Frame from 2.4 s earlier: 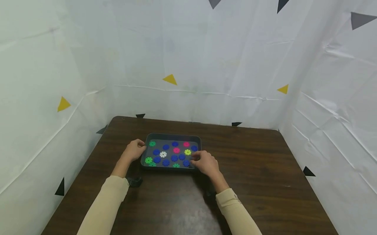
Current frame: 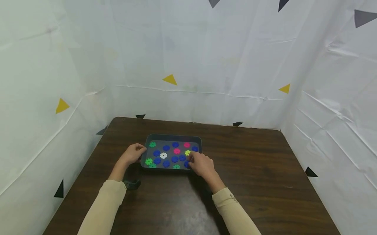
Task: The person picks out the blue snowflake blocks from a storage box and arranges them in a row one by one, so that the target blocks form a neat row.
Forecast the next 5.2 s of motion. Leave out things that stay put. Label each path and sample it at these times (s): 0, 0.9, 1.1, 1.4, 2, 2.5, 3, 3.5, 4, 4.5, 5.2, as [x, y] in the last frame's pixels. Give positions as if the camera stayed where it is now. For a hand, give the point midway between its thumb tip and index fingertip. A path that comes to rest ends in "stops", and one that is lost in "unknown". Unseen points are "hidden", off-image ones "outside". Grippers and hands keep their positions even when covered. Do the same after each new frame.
blue snowflake block: [187, 164] [191, 159] [193, 157] [194, 155] [201, 150] [210, 145] [210, 146] [209, 149] [209, 149] hidden hidden
right hand: [190, 160] [194, 155] [196, 153] [198, 152] [205, 147] [214, 143] [214, 144] [212, 147] [211, 143] [196, 145] [195, 147]

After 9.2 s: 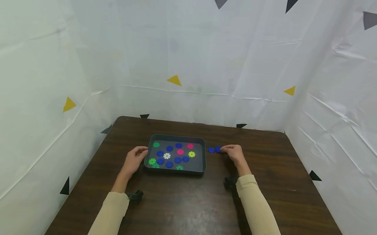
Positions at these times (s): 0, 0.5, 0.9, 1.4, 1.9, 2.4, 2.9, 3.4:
right hand: [221, 148] [221, 149] [222, 148] [223, 147] [212, 144] [197, 148] [189, 154] [186, 156]

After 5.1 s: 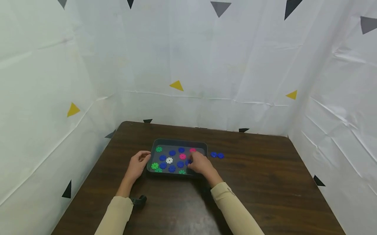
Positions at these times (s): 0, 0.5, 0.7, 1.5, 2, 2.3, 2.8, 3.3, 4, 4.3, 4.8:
blue snowflake block: [189, 162] [188, 163] [188, 164] [191, 161] [199, 156] [204, 153] [217, 147] [228, 150] [228, 156] stops
right hand: [189, 161] [190, 161] [191, 160] [195, 158] [201, 153] [207, 150] [220, 145] [229, 147] [231, 152] stops

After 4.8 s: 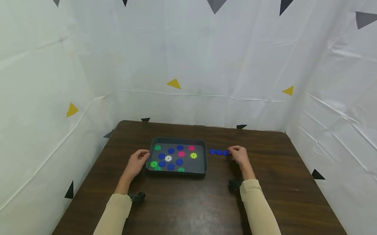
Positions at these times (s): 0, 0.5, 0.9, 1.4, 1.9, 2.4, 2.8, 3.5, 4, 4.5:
right hand: [228, 148] [217, 143] [203, 146] [188, 151] [182, 157] [182, 157] [182, 157] [180, 158] [181, 159] [182, 161]

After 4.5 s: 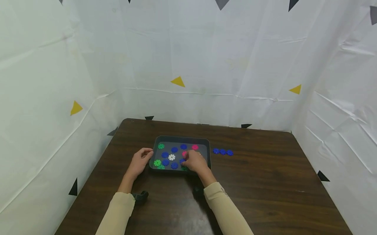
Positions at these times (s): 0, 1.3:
blue snowflake block: [183, 162] [189, 158]
right hand: [185, 160] [192, 155]

